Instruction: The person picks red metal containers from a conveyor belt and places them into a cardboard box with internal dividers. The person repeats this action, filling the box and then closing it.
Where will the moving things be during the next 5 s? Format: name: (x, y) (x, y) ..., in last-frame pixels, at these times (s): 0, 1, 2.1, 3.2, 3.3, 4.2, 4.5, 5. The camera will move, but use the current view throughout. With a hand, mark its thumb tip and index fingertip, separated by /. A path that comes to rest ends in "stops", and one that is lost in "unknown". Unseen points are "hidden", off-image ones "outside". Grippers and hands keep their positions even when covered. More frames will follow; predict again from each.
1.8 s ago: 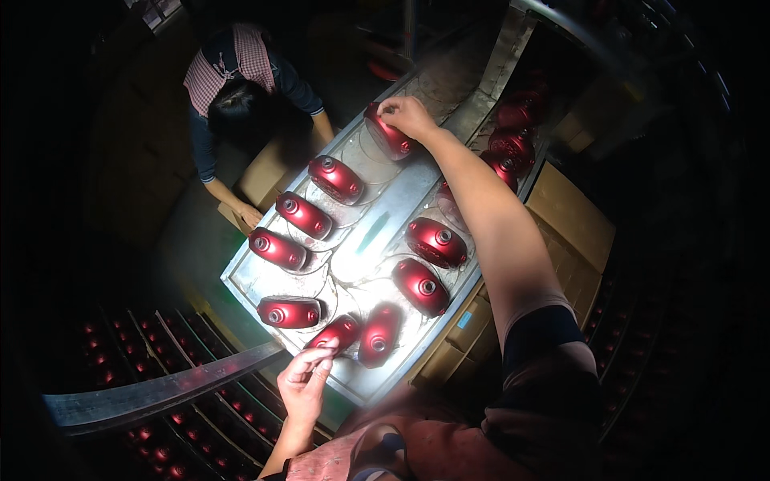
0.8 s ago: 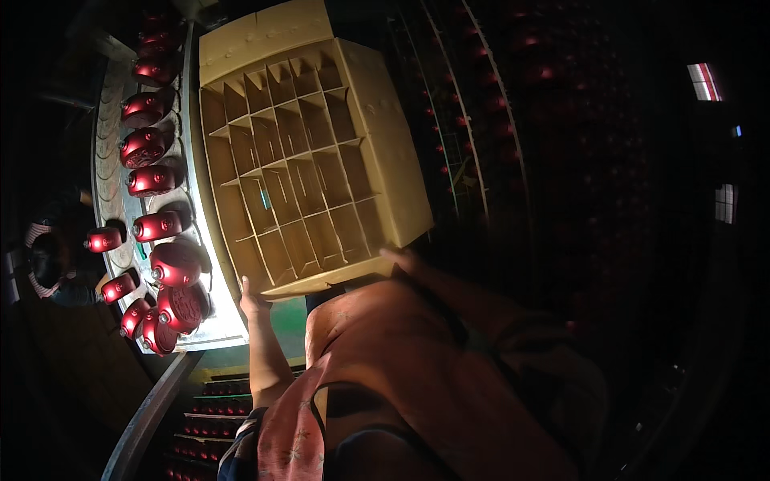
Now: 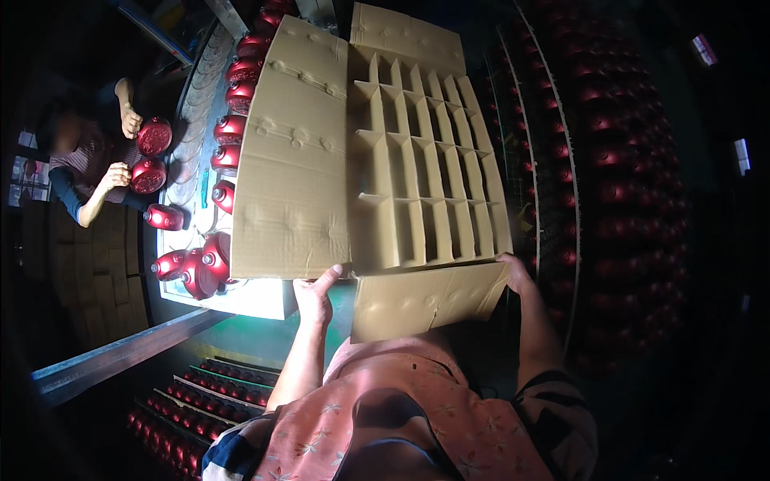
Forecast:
empty cardboard box with dividers: (397, 180) (393, 199) (406, 214) (130, 133) (78, 227) outside outside (82, 430)
left hand: (333, 264)/(317, 250) (298, 325)/(288, 319) (339, 296)/(297, 283) (318, 446)/(242, 456) (314, 466)/outside outside outside (106, 433)/(105, 425)
right hand: (497, 255)/(490, 256) (463, 119)/(480, 106) (497, 298)/(490, 288) (451, 198)/(448, 154) (440, 181)/(419, 137) outside unknown

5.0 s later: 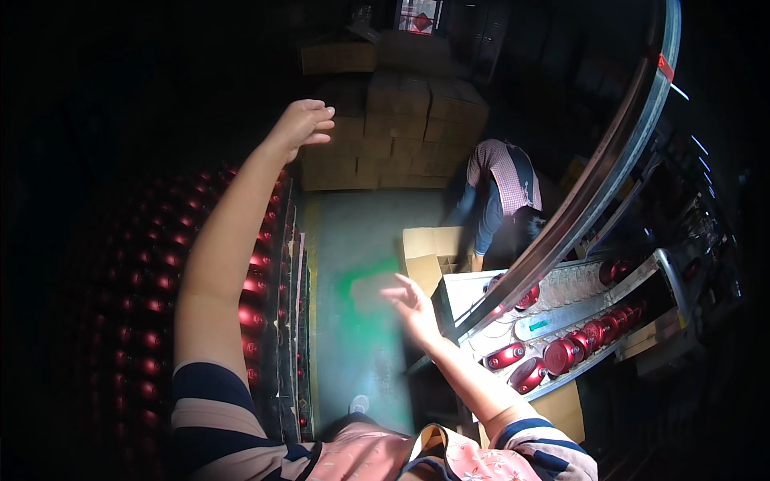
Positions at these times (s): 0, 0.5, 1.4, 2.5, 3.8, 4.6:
cardboard box of red bottles: (551, 415) (551, 415) (551, 415) (551, 415) (551, 415) (566, 437)
small green cutter: (540, 325) (540, 325) (546, 307) (548, 420) hidden hidden
left hand: (333, 109)/(322, 106) (443, 342)/(441, 335) (532, 305)/(532, 304) (533, 427)/(535, 425) (490, 425)/(494, 416) (514, 470)/(512, 461)
right hand: (391, 300)/(394, 275) (469, 410)/(467, 393) (489, 480)/(488, 479) (539, 423)/(534, 420) (413, 461)/(410, 460) outside

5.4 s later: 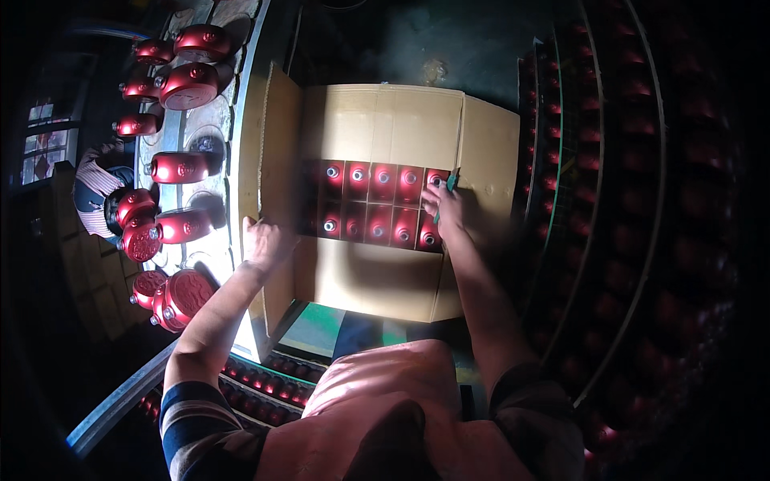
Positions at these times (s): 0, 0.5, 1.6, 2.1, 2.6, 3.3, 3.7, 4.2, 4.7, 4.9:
cardboard box of red bottles: (375, 204) (365, 184) (389, 203) (389, 195) (367, 203) (382, 219) (382, 249) stops
small green cutter: (452, 180) (475, 117) hidden (459, 179) (474, 104) (384, 139) (385, 133) (469, 189) (479, 301) (488, 344)
round red bottle: (310, 178) (310, 178) (310, 178) (310, 178) (310, 178) (310, 178) (320, 203) (206, 360) (94, 313) (140, 242)
round red bottle: hidden (318, 140) (318, 140) (318, 140) (318, 140) (318, 140) (334, 175) (285, 299) (265, 389) (304, 396)
left hand: (296, 237)/(285, 236) (298, 230)/(278, 214) (302, 316)/(294, 312) (302, 308)/(300, 300) (286, 317)/(286, 307) (322, 268)/(324, 259) (353, 205)/(346, 190) (297, 317)/(283, 299) (116, 245)/(110, 232) (167, 192)/(162, 181)
right hand: (443, 185)/(437, 182) (470, 98)/(467, 85) (413, 329)/(409, 329) (451, 179)/(449, 162) (464, 104)/(464, 92) (378, 150)/(379, 135) (383, 144)/(387, 131) (436, 198)/(437, 186) (440, 290)/(443, 283) (455, 328)/(458, 326)

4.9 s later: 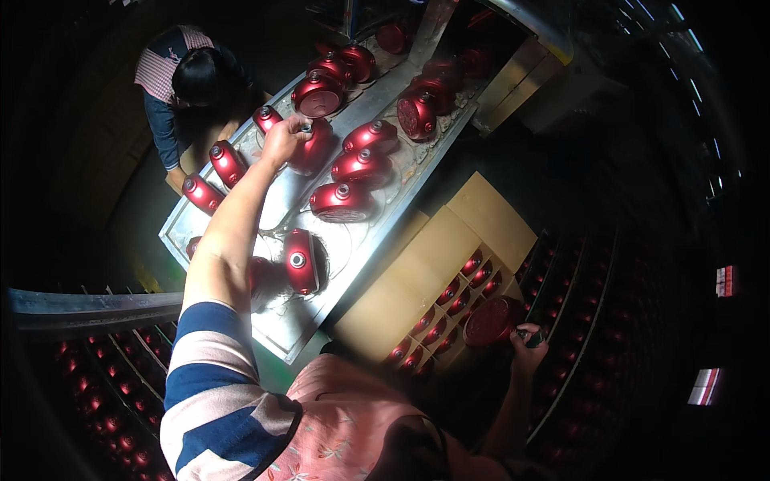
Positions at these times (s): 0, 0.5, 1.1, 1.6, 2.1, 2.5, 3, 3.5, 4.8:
cardboard box of red bottles: (443, 295) (443, 295) (443, 295) (443, 295) (443, 295) (443, 295) (443, 295) (443, 295) (436, 278)
small green cutter: (535, 338) (503, 326) (503, 355) (471, 327) (458, 315) (396, 231) (372, 189) (366, 184) hidden
round red bottle: (496, 322) (500, 317) (502, 354) (438, 335) (419, 329) (383, 248) (358, 215) (365, 197) (478, 114)
round red bottle: hidden hidden hidden (254, 283) (303, 283) (327, 256) (327, 255) (340, 235) (366, 116)
left hand: (309, 135)/(309, 123) (343, 170)/(351, 155) (364, 138)/(367, 121) (340, 329)/(343, 310) (302, 295)/(304, 270) (328, 264)/(323, 247) (338, 259)/(327, 230) (348, 231)/(339, 218) (345, 279)/(351, 257)
right hand: (513, 333)/(519, 329) (481, 320)/(487, 319) (482, 349)/(487, 344) (447, 331)/(449, 325) (438, 326)/(437, 322) (386, 246)/(384, 238) (358, 208)/(354, 184) (356, 193)/(365, 180) (470, 286)/(474, 281)

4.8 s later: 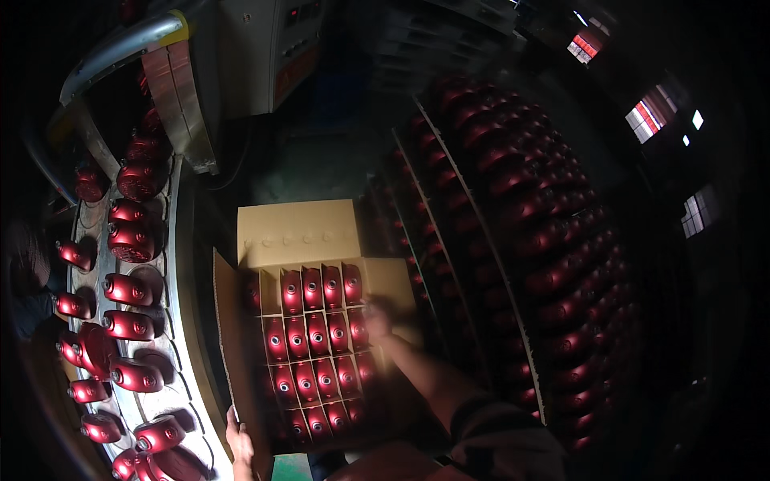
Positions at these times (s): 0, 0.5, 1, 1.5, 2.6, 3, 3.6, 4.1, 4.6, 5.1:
cardboard box of red bottles: (315, 337) (312, 332) (308, 340) (316, 330) (320, 329) (315, 333) (310, 343) (313, 341) (325, 322) (339, 319)
small green cutter: hidden (252, 261) (266, 257) hidden hidden (384, 284) (261, 267) (271, 256) (312, 242) (309, 277)
left hand: (248, 419)/(235, 398) (254, 423)/(250, 422) (253, 441)/(250, 437) (266, 422)/(261, 413) (279, 423)/(282, 423) (242, 425)/(240, 421) (250, 428)/(248, 426) (249, 411)/(255, 422) (291, 390)/(277, 390) (290, 403)/(271, 383)
right hand: (356, 305)/(356, 295) (261, 267)/(246, 256) (268, 264)/(262, 257) (255, 259)/(251, 254) (385, 301)/(386, 299) (372, 283)/(370, 270) (249, 263)/(253, 263) (257, 258)/(263, 256) (307, 244)/(302, 236) (414, 281)/(406, 280)

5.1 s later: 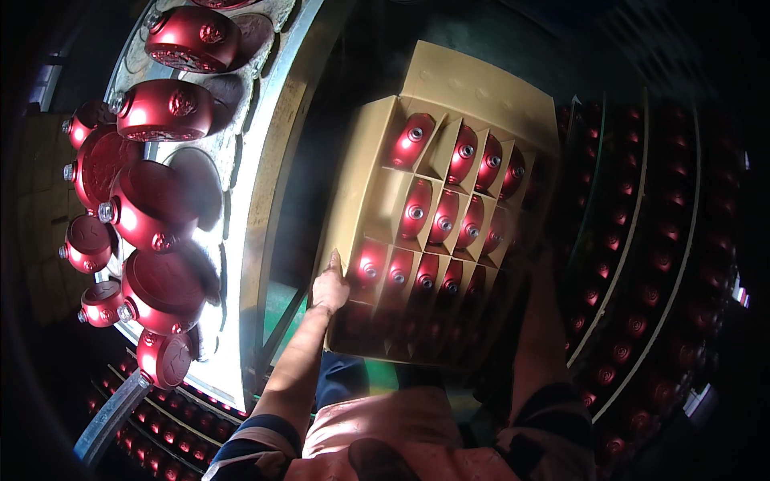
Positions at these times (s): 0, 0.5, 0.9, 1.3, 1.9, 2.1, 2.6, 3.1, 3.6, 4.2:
small green cutter: (466, 161) (437, 196) (414, 222) (468, 230) (229, 278) (224, 222) (211, 239) (381, 263) (442, 236) (477, 221)
round red bottle: (103, 168) (103, 168) (103, 168) (103, 168) (103, 168) (103, 168) (103, 168) (130, 125) (146, 81) (113, 63)
round red bottle: (367, 265) (367, 265) (367, 265) (383, 306) (72, 309) (100, 217) hidden hidden hidden hidden
round red bottle: (415, 209) (415, 209) (416, 229) (424, 257) (180, 358) (190, 292) (114, 70) stops
left hand: (341, 282)/(333, 248) (342, 279)/(337, 255) (372, 269)/(383, 252) (387, 333)/(386, 322) (59, 362)/(46, 351) (69, 237)/(64, 229) (115, 160)/(105, 122) (126, 108)/(127, 96) (131, 61)/(122, 62) (408, 237)/(415, 214)
right hand: (539, 233)/(531, 226) (517, 221)/(518, 208) (413, 228)/(414, 205) (452, 229)/(453, 223) (226, 301)/(214, 276) (217, 249)/(211, 222) (206, 267)/(191, 220) (357, 272)/(352, 252) (452, 302)/(451, 291) (460, 223)/(470, 208)

